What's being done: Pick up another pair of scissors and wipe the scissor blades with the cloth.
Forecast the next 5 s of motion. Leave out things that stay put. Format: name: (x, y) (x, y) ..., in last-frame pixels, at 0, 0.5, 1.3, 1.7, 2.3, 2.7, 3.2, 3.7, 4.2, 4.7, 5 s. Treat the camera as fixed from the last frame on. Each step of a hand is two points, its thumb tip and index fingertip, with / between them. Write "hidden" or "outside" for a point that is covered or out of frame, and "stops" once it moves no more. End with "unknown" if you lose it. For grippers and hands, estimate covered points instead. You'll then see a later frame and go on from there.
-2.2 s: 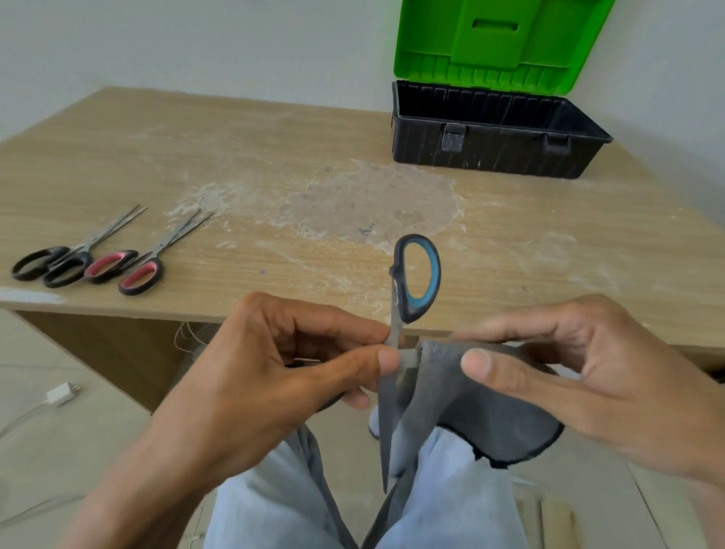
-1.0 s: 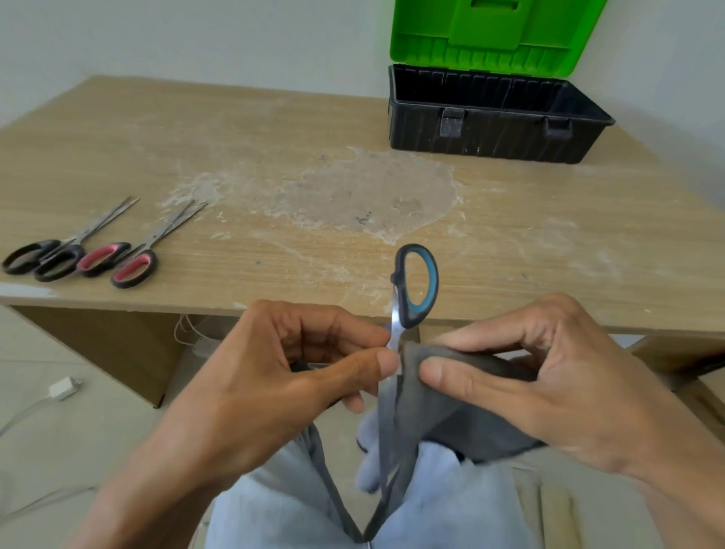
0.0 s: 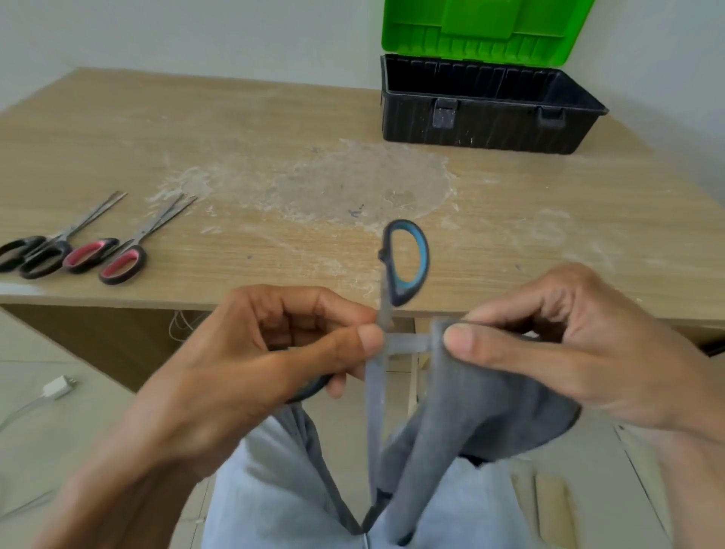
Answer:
blue and black handled scissors: (382, 333) (391, 331) (382, 335) (358, 333) (337, 311) (345, 320) (350, 319) (399, 340) (393, 339) (391, 341) (352, 327)
grey and green cloth: (473, 408) (470, 397) (496, 420) (504, 415) (523, 377) (511, 372) (518, 378) (462, 408) (462, 411) (455, 411) (487, 388)
left hand: (390, 348)/(388, 350) (400, 345)/(401, 347) (398, 355)/(396, 341) (370, 357)/(369, 340) (350, 339)/(344, 320) (368, 355)/(358, 325) (372, 348)/(365, 318) (431, 372)/(423, 352) (416, 363)/(413, 349) (417, 361)/(412, 354) (387, 348)/(369, 330)
right hand: (443, 328)/(429, 352) (443, 325)/(428, 357) (460, 310)/(443, 360) (479, 314)/(458, 354) (550, 290)/(509, 306) (533, 298)/(482, 298) (527, 305)/(484, 322) (437, 333)/(413, 367) (426, 341)/(402, 352) (428, 347)/(413, 366) (492, 311)/(450, 327)

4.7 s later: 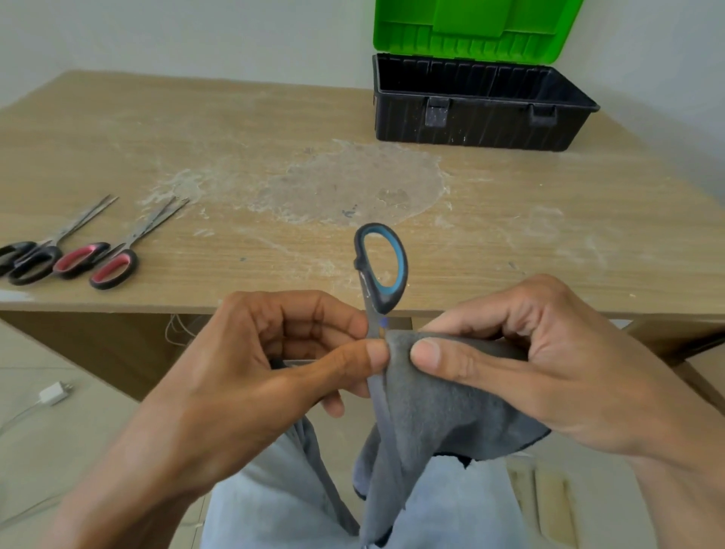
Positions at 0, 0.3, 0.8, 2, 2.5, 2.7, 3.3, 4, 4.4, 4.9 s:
blue and black handled scissors: (376, 340) (336, 326) (304, 233) (336, 254) (345, 317) (344, 323) (357, 339) (360, 341) (365, 344) (345, 342)
grey and green cloth: (442, 410) (475, 386) (481, 380) (437, 365) (430, 417) (431, 382) (410, 421) (410, 411) (420, 410) (425, 423)
left hand: (402, 359)/(397, 352) (370, 347)/(354, 329) (309, 233)/(309, 231) (350, 255)/(343, 254) (361, 323)/(352, 324) (361, 327)/(351, 332) (375, 351)/(367, 352) (373, 349)/(367, 362) (378, 352)/(372, 362) (362, 348)/(352, 366)
right hand: (414, 345)/(400, 364) (477, 307)/(438, 325) (496, 305)/(454, 316) (459, 304)/(412, 284) (420, 332)/(394, 334) (416, 341)/(391, 330) (398, 361)/(376, 360) (392, 352)/(375, 360) (406, 362)/(387, 356) (388, 356)/(381, 357)

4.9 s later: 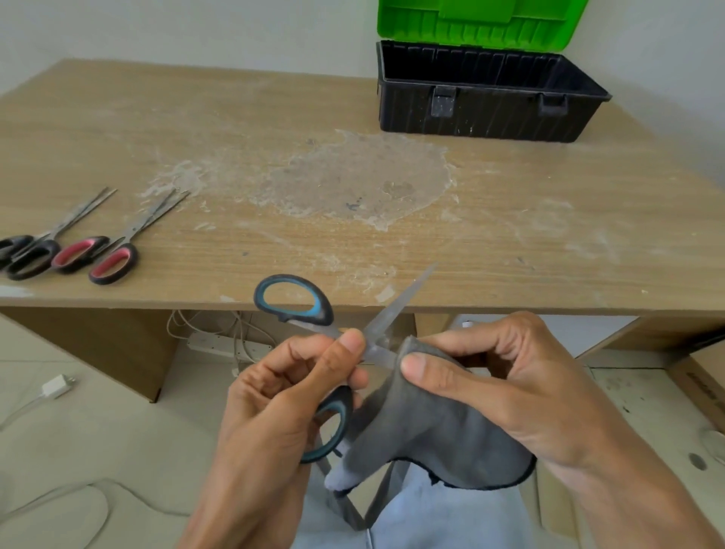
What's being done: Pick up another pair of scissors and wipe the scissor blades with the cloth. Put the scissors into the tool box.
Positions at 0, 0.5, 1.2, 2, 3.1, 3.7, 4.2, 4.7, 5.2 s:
blue and black handled scissors: (355, 341) (339, 298) (360, 262) (347, 243) (295, 176) (362, 154) (451, 109) (492, 79) (500, 50)
grey and green cloth: (436, 424) (432, 381) (430, 363) (448, 350) (457, 233) (467, 249) stops
left hand: (371, 348)/(361, 366) (352, 298)/(352, 309) (372, 262)/(366, 283) (355, 236)/(360, 244) (298, 166)/(307, 173) (361, 151)/(360, 157) (407, 151)/(403, 162) (482, 78)/(464, 100) (436, 44)/(421, 65)
right hand: (399, 355)/(391, 356) (422, 325)/(411, 330) (419, 292)/(404, 297) (428, 264)/(416, 274) (438, 149)/(439, 157) (372, 190)/(368, 202) (456, 150)/(452, 148) (483, 80)/(479, 92) (503, 41)/(503, 50)

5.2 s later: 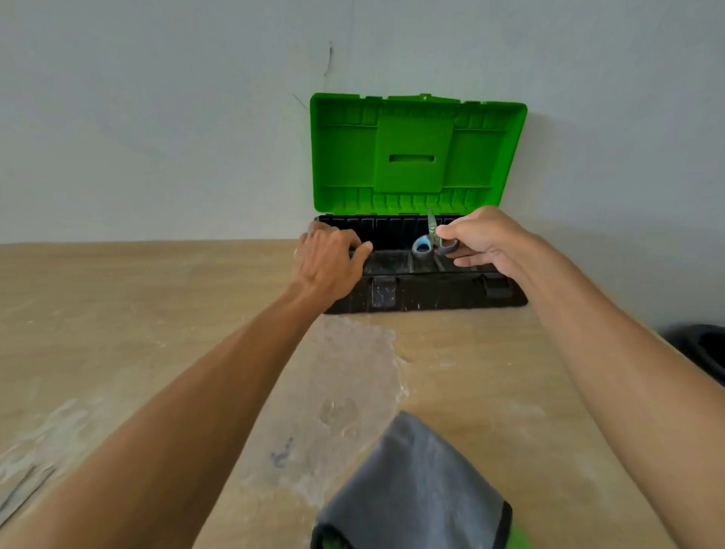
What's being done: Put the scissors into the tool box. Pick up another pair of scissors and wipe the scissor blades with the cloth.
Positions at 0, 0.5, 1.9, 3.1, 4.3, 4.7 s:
red and black handled scissors: (17, 511) (17, 511) (32, 496) (251, 462) (218, 484) (260, 485)
grey and green cloth: (416, 498) (416, 498) (416, 498) (416, 498) (453, 503) (457, 498)
left hand: (368, 241)/(357, 252) (346, 252)/(341, 237) outside outside outside outside
right hand: (435, 232)/(437, 236) (381, 263)/(395, 262) outside outside (389, 489)/(388, 465) (409, 430)/(420, 443)

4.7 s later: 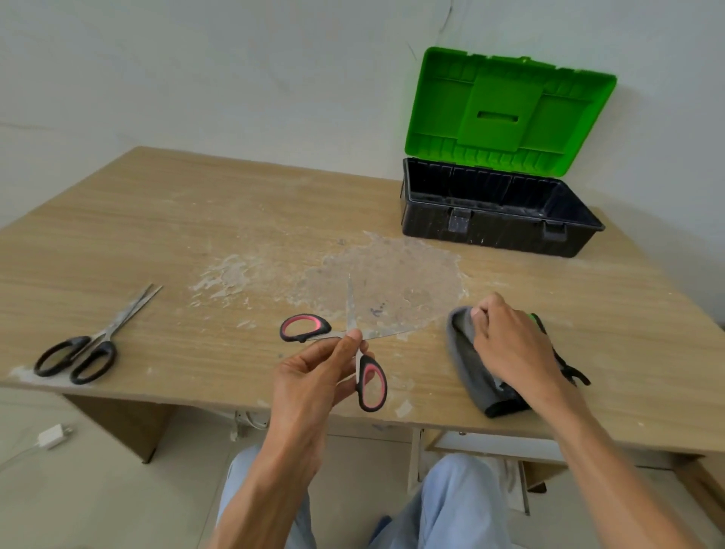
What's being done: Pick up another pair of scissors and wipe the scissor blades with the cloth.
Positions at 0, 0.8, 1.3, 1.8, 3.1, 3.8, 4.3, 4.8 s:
red and black handled scissors: (353, 336) (414, 329) (415, 329) (441, 342) (447, 366) (442, 367) (457, 372) (455, 364)
grey and green cloth: (496, 364) (540, 378) (471, 376) (528, 455) (540, 461) (545, 448) (531, 471) (524, 460)
left hand: (358, 333)/(369, 343) (424, 325)/(431, 343) (426, 333)/(430, 348) (454, 342)/(458, 358) (466, 375)/(465, 397) (453, 371)/(455, 390) (479, 374)/(469, 397) (474, 367)/(469, 397)
right hand: (475, 305)/(479, 318) (470, 292)/(528, 346) (490, 330)/(464, 278) (507, 343)/(501, 386) (532, 347)/(512, 394) (540, 346)/(513, 382) (500, 367)/(477, 404) (499, 350)/(491, 402)

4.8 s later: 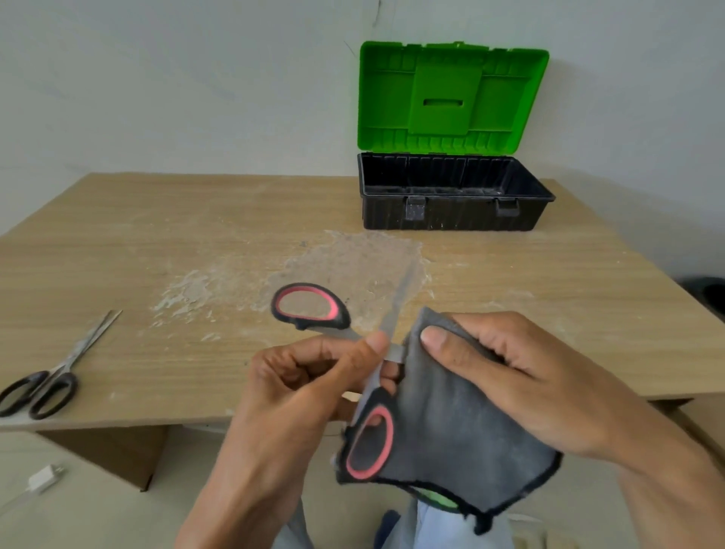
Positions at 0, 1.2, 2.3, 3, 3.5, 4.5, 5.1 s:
red and black handled scissors: (379, 344) (380, 345) (400, 336) (377, 328) (400, 327) (385, 329) (384, 329)
grey and green cloth: (455, 424) (462, 427) (483, 398) (446, 414) (457, 408) (458, 426) (457, 405)
left hand: (393, 344)/(398, 373) (391, 346)/(396, 364) (415, 335)/(421, 359) (388, 324)/(394, 344) (411, 324)/(412, 348) (400, 327)/(405, 354) (396, 329)/(402, 351)
right hand: (425, 326)/(435, 376) (415, 349)/(464, 386) (469, 329)/(454, 345) (437, 343)/(443, 393) (436, 328)/(449, 388) (421, 353)/(427, 395) (465, 322)/(427, 339)

